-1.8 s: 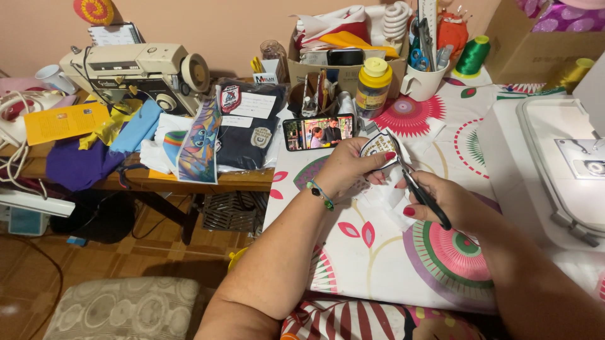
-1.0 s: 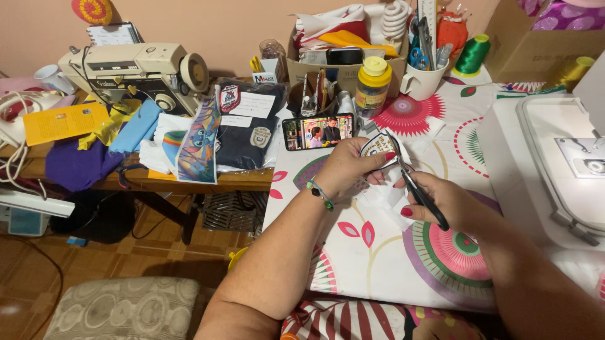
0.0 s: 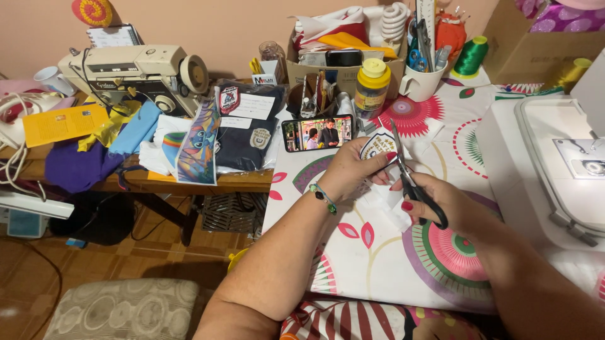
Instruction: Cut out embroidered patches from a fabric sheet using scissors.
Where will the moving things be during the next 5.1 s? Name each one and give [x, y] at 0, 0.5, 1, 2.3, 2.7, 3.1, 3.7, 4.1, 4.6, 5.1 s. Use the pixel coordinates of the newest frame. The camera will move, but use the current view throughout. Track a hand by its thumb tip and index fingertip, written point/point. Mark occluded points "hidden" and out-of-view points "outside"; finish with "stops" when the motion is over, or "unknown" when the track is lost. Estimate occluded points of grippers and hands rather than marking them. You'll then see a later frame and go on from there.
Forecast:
white shield-shaped embroidered patch: [380, 148] [385, 152] [389, 153] [392, 158] [393, 158] [391, 156] [382, 149] stops
left hand: [391, 157]/[389, 154] [399, 156]/[397, 154] [397, 154]/[394, 157] [405, 155]/[400, 169] [405, 154]/[400, 167] [399, 146]/[396, 158] [396, 150]/[388, 157] [395, 154]/[386, 158] stops
right hand: [403, 205]/[397, 191] [401, 198]/[396, 192] [402, 194]/[401, 195] [406, 187]/[399, 192] [406, 186]/[401, 191] [403, 185]/[401, 193] [401, 194]/[398, 186] [404, 201]/[401, 188] stops

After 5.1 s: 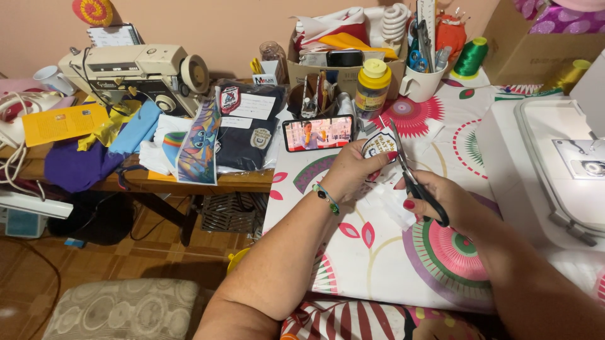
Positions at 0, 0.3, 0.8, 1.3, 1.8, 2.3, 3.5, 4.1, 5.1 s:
white shield-shaped embroidered patch: [380, 148] [379, 149] [381, 148] [383, 150] [384, 152] [382, 151] [379, 156] [380, 159] [379, 162]
left hand: [393, 156]/[386, 158] [392, 158]/[386, 158] [394, 158]/[387, 158] [395, 157]/[389, 159] [399, 154]/[392, 157] [395, 158]/[388, 159] [392, 167]/[387, 164] [392, 170]/[387, 167] [388, 176]/[384, 172]

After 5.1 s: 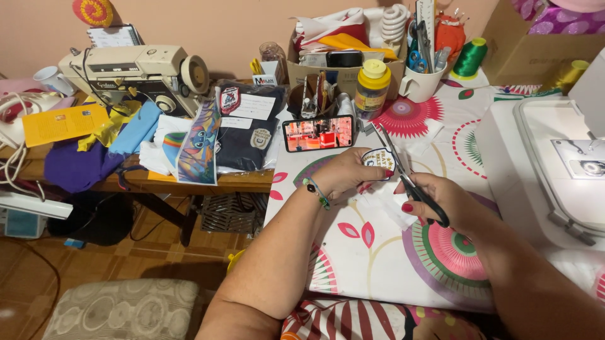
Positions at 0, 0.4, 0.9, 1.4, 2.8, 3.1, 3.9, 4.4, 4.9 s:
black-handled scissors: [406, 181] [406, 180] [405, 178] [405, 176] [426, 163] [432, 160] [427, 164] stops
white shield-shaped embroidered patch: [379, 162] [380, 163] [382, 166] [387, 168] [406, 152] [413, 146] [409, 150] stops
left hand: [388, 176]/[384, 172] [390, 177]/[386, 173] [392, 156]/[394, 155] [394, 157]/[396, 157] [411, 170]/[405, 163] [418, 191]/[414, 185] [416, 196]/[405, 195] [412, 197]/[405, 194] [414, 170]/[414, 184]
right hand: [402, 208]/[399, 192] [403, 206]/[399, 194] [402, 204]/[395, 191] [399, 198]/[395, 199] [409, 182]/[412, 176] [415, 177]/[416, 170] [410, 184]/[417, 183] [412, 183]/[418, 183] [408, 190]/[415, 171]

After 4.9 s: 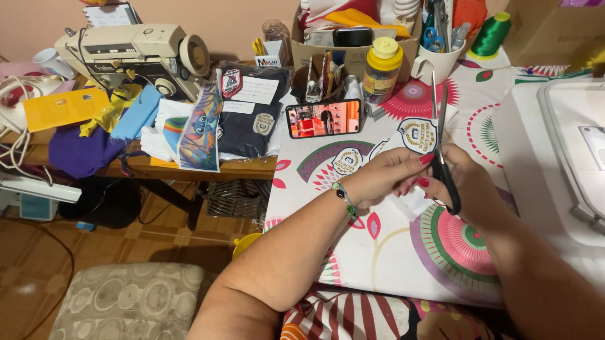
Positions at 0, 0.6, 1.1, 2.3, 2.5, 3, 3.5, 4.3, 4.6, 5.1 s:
black-handled scissors: [439, 154] [423, 162] [416, 166] [416, 173] [417, 173] [416, 170] [416, 167] [420, 161] stops
white shield-shaped embroidered patch: [418, 136] [392, 140] [385, 135] [385, 137] [385, 137] [388, 138] [389, 140] [397, 146] [398, 147] [399, 139]
left hand: [426, 160]/[425, 175] [411, 134]/[405, 139] [404, 136]/[399, 134] [403, 146]/[400, 140] [403, 146]/[400, 140] [403, 151]/[401, 142] [407, 149]/[403, 145] [413, 143]/[408, 159] [418, 146]/[413, 164] [414, 139]/[416, 151]
right hand: [418, 181]/[427, 161] [411, 192]/[416, 163] [413, 197]/[410, 179] [409, 203]/[406, 181] [409, 201]/[406, 181] [412, 201]/[408, 180] [408, 197]/[406, 181] [408, 182]/[403, 179] [410, 180]/[406, 181] [411, 175]/[412, 174]

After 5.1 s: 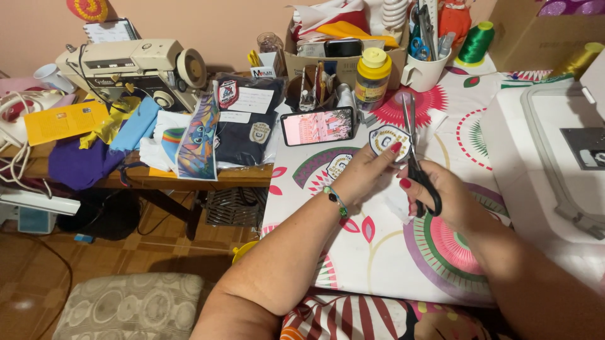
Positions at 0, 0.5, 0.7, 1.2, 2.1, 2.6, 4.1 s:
black-handled scissors: [413, 161] [405, 170] [405, 172] [405, 170] stops
white shield-shaped embroidered patch: [389, 144] [374, 136] [377, 138] [377, 139] [375, 139] [378, 142] [380, 148]
left hand: [403, 143]/[406, 154] [383, 135]/[377, 142] [388, 139]/[383, 146] [388, 140]/[385, 147] [387, 138]/[385, 142] [390, 142]/[389, 145] [392, 147]/[391, 149]
right hand: [402, 178]/[403, 177] [401, 197]/[396, 181] [400, 200]/[396, 183] [399, 195]/[398, 182] stops

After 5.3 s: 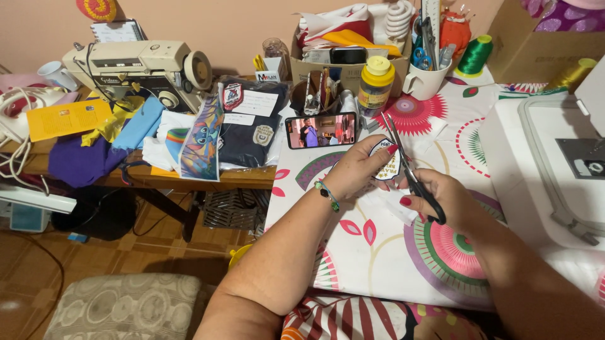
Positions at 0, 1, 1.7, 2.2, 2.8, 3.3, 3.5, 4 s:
black-handled scissors: [408, 174] [438, 153] [420, 158] [416, 175] [410, 181] stops
white shield-shaped embroidered patch: [385, 160] [398, 172] [391, 158] [380, 138] [366, 134] stops
left hand: [394, 148]/[398, 151] [403, 157]/[402, 157] [391, 153]/[394, 150] [375, 137]/[379, 133] [371, 129]/[369, 117] [367, 131]/[371, 126] [369, 133]/[374, 124] [369, 133]/[377, 124]
right hand: [402, 201]/[403, 188] [413, 186]/[419, 164] [408, 188]/[423, 158] [413, 204]/[407, 189] [412, 203]/[402, 199] stops

